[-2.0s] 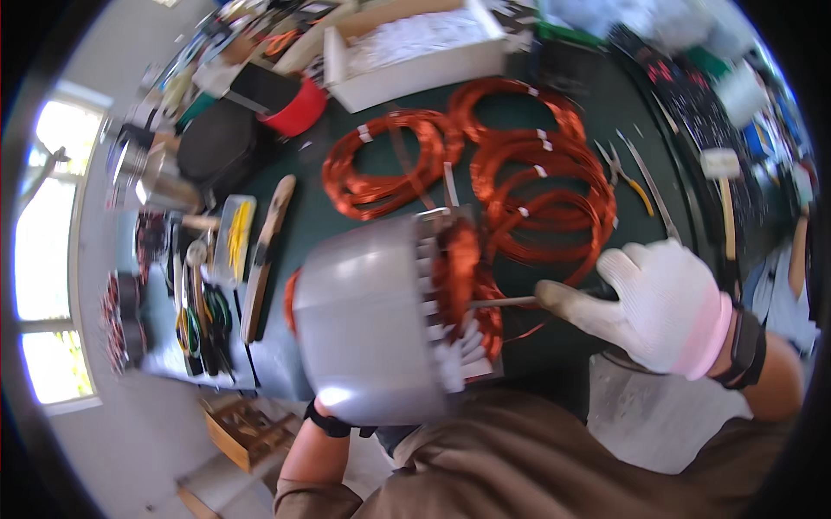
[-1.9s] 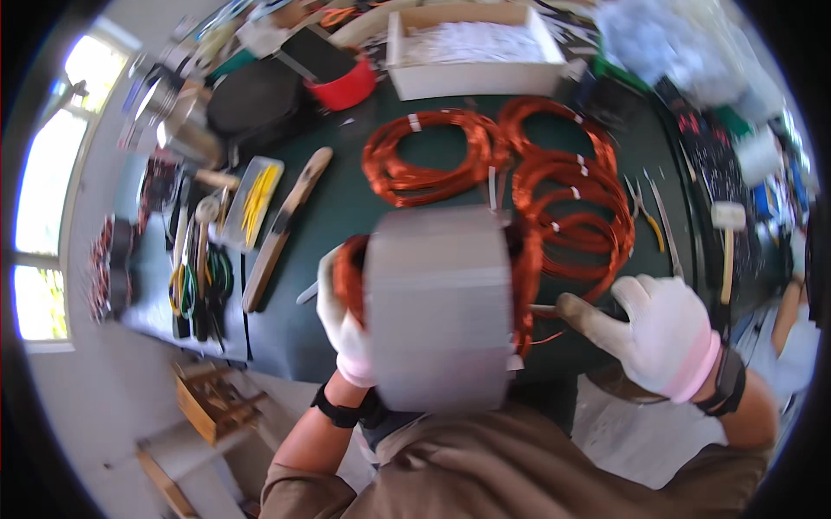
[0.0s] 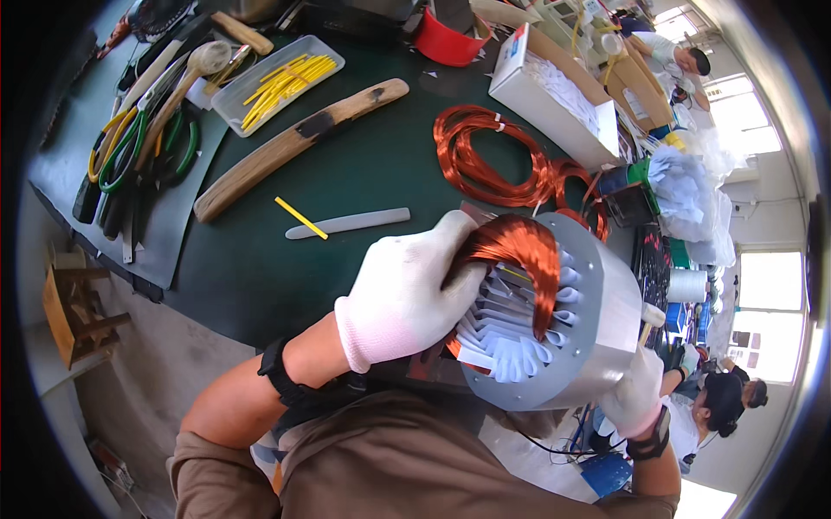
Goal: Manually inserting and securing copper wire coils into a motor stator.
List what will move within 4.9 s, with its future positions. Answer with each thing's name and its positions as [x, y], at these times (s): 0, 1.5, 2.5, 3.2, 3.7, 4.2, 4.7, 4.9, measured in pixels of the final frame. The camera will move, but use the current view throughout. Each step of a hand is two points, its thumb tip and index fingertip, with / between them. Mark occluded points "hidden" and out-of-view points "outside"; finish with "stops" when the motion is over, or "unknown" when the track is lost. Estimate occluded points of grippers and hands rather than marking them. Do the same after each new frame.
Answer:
metal pressing rod with dark handle: hidden [558, 335] [528, 289] [551, 292] hidden hidden hidden hidden
left hand: [476, 269]/[473, 239] [430, 304]/[454, 249] [472, 277]/[485, 228] [479, 272]/[488, 231] [474, 279]/[482, 235] [472, 279]/[479, 242] [472, 275]/[483, 234] [470, 279]/[484, 236]
right hand: [597, 368]/[596, 355] [571, 357]/[596, 352] [571, 362]/[577, 328] [589, 355]/[597, 332] [593, 353]/[597, 337] [619, 356]/[622, 354] [616, 363]/[617, 353] [586, 348]/[586, 328]

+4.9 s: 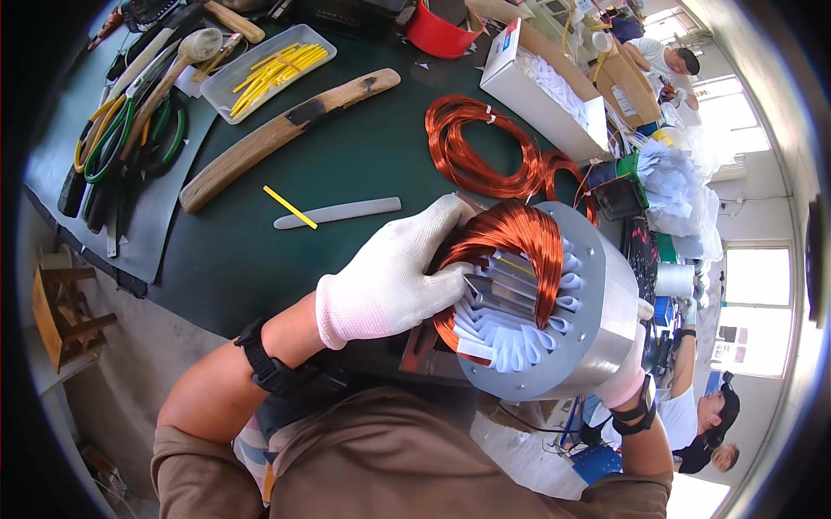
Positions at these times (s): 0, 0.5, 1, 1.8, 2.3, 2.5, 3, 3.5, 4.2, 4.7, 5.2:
metal pressing rod with dark handle: hidden hidden hidden [547, 293] [548, 290] [548, 290] [546, 290] [547, 293] [541, 288] [545, 305] [550, 327]
left hand: [459, 271]/[473, 226] [461, 272]/[471, 229] [466, 271]/[470, 228] [468, 267]/[470, 226] [474, 264]/[479, 215] [472, 265]/[478, 215] [473, 265]/[479, 217] [471, 265]/[482, 219] [474, 264]/[481, 220] [459, 268]/[462, 224] [433, 246]/[424, 238]
right hand: [577, 340]/[577, 319] [561, 333]/[554, 310] [536, 357]/[532, 328] [583, 370]/[578, 341] [577, 361]/[573, 331] [578, 360]/[575, 331] [586, 360]/[584, 332] [581, 360]/[581, 333] [592, 353]/[593, 329] [580, 343]/[596, 337] [555, 348]/[587, 344]

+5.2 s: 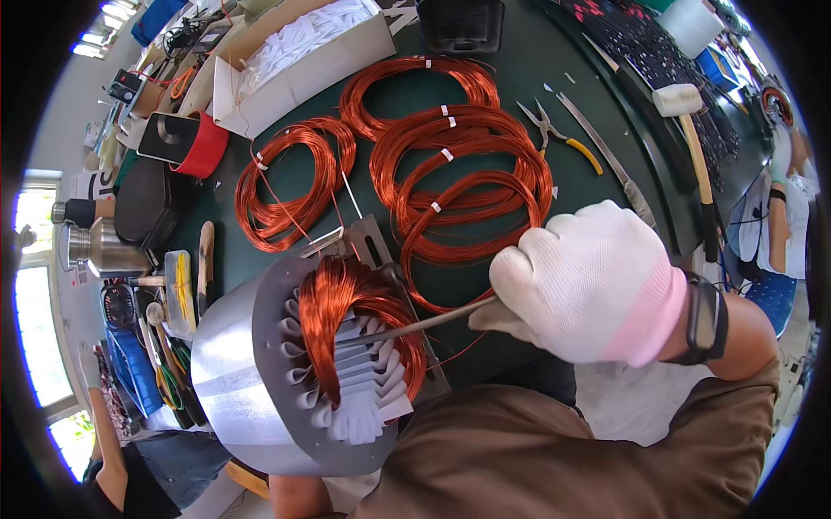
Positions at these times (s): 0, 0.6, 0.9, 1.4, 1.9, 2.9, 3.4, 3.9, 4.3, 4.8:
metal pressing rod with dark handle: [444, 318] [499, 274] [570, 258] hidden hidden hidden hidden hidden hidden [590, 209]
yellow slot wedge strip: [251, 348] [255, 347] [257, 346] [269, 360] [287, 351] [266, 359] [277, 350] [274, 352] stops
left hand: [295, 324]/[325, 293] [250, 361]/[235, 339] [248, 355]/[245, 350] [268, 370]/[260, 363] [293, 369]/[283, 356] [274, 355]/[270, 355] [279, 346]/[281, 341] [279, 340]/[277, 339] [286, 334]/[277, 337] [272, 346]/[263, 336]
right hand: [495, 325]/[545, 290] [518, 289]/[566, 259] [521, 279]/[543, 272] [550, 268]/[552, 257] [562, 269]/[551, 258] [572, 267]/[559, 258] [554, 271]/[550, 258] [552, 270]/[544, 255] [555, 233]/[570, 228] [605, 227]/[631, 218]

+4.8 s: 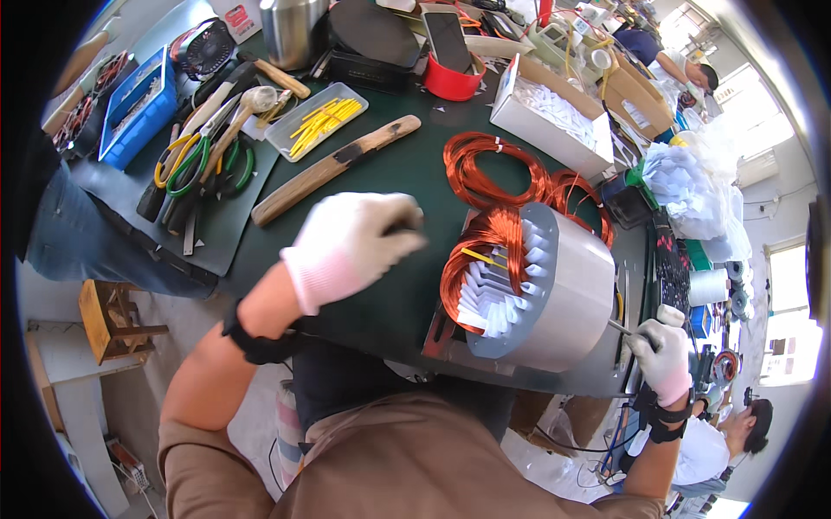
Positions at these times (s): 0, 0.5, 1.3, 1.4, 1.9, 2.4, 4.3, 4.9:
metal pressing rod with dark handle: [623, 330] [642, 310] stops
yellow slot wedge strip: [480, 257] [480, 257] [510, 265] [509, 266] hidden hidden hidden hidden
flat gray plastic blade: [392, 231] [409, 245] [468, 259] [464, 260] [379, 208] hidden [363, 211] [363, 211]
wooden stick with black patch: [334, 165] [334, 165] [334, 165] [334, 165] [334, 165] [334, 165] [330, 145] [376, 261]
white mallet with wooden handle: [670, 318] [670, 318] [670, 318] [670, 318] [670, 318] [670, 318] [657, 338] [729, 318]
left hand: [412, 247]/[408, 233] [374, 240]/[375, 236] [426, 276]/[422, 262] [422, 272]/[415, 258] [357, 215]/[357, 209] [151, 119]/[171, 85] [286, 194]/[280, 168] [325, 304]/[311, 275]
right hand: [634, 337]/[641, 343] [658, 311]/[665, 296] [632, 248]/[617, 233] [636, 258]/[625, 235] [597, 346]/[603, 327] [565, 367]/[583, 352] [637, 366]/[647, 362] [660, 398]/[671, 383]

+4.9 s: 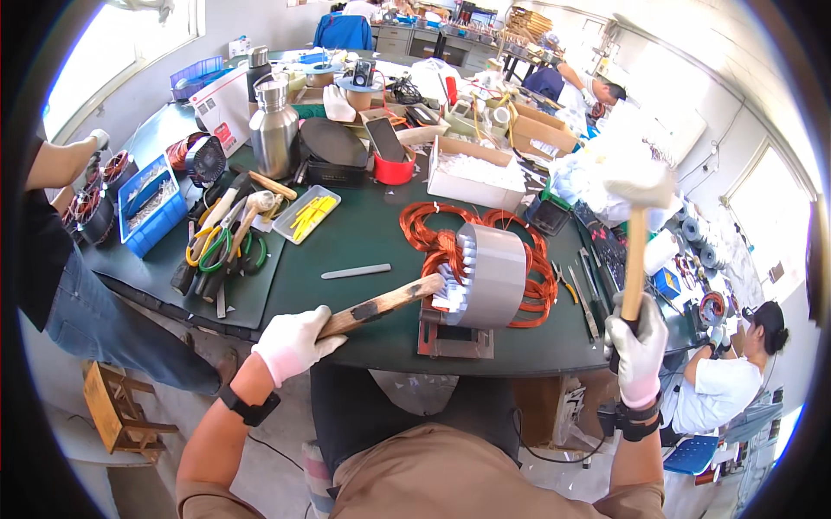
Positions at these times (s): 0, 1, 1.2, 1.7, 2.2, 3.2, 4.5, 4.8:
wooden stick with black patch: [370, 309] [415, 316] [534, 342] [481, 335] [491, 343] [298, 257] stops
white mallet with wooden handle: [636, 240] [497, 351] [598, 369] [643, 324] [527, 332] [613, 298] stops
left hand: [338, 343]/[324, 324] [456, 364]/[459, 349] [539, 393]/[551, 370] [532, 363]/[528, 363] [534, 374]/[533, 374] [428, 280]/[426, 274] [302, 318]/[299, 301] [297, 317]/[300, 296]
right hand: [614, 320]/[618, 307] [491, 405]/[498, 387] [559, 412]/[570, 394] [617, 394]/[631, 374] [560, 366]/[570, 360] [523, 292]/[513, 278] [525, 337]/[528, 330] [512, 381]/[515, 365]

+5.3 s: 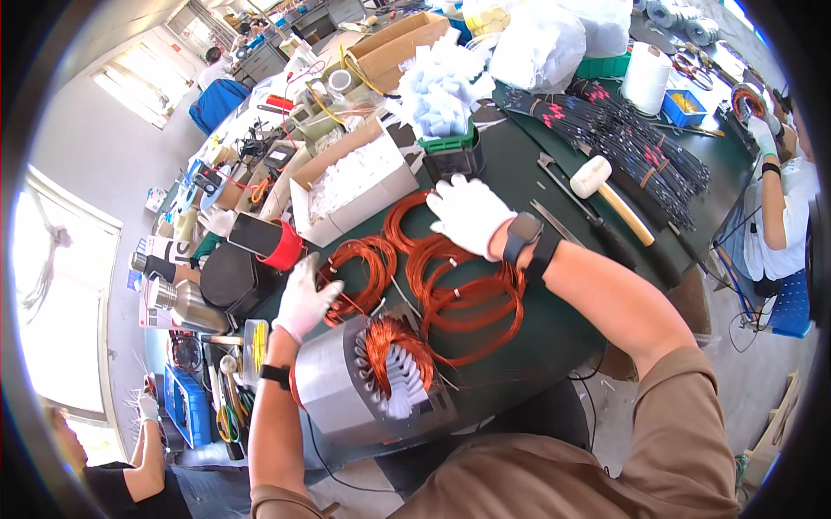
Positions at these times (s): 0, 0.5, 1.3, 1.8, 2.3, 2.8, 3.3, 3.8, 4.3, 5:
copper wire coil bundle: [356, 275] [363, 277] [279, 245] [269, 256] [271, 266] [263, 272] [249, 264] [235, 221] [514, 204] [507, 290]
copper wire coil bundle: [426, 223] [433, 217] [391, 221] [342, 278] stops
copper wire coil bundle: [466, 292] [466, 292] [466, 292] [466, 292] [459, 254] [418, 226] stops
left hand: [336, 284]/[315, 256] [335, 274]/[331, 267] [251, 268]/[250, 251] [239, 279]/[236, 259] [237, 285]/[237, 269] [232, 289]/[232, 277] [209, 264]/[208, 252] [195, 202]/[188, 188] [319, 210]/[271, 91] [335, 411]/[325, 397]
right hand: [435, 224]/[440, 205] [452, 194]/[450, 186] [394, 199]/[385, 190] [385, 256]/[374, 234] [467, 224]/[464, 221] [448, 283]/[451, 280] [468, 339]/[465, 331] [418, 282]/[418, 263] [543, 166]/[546, 151] [509, 272]/[516, 253]

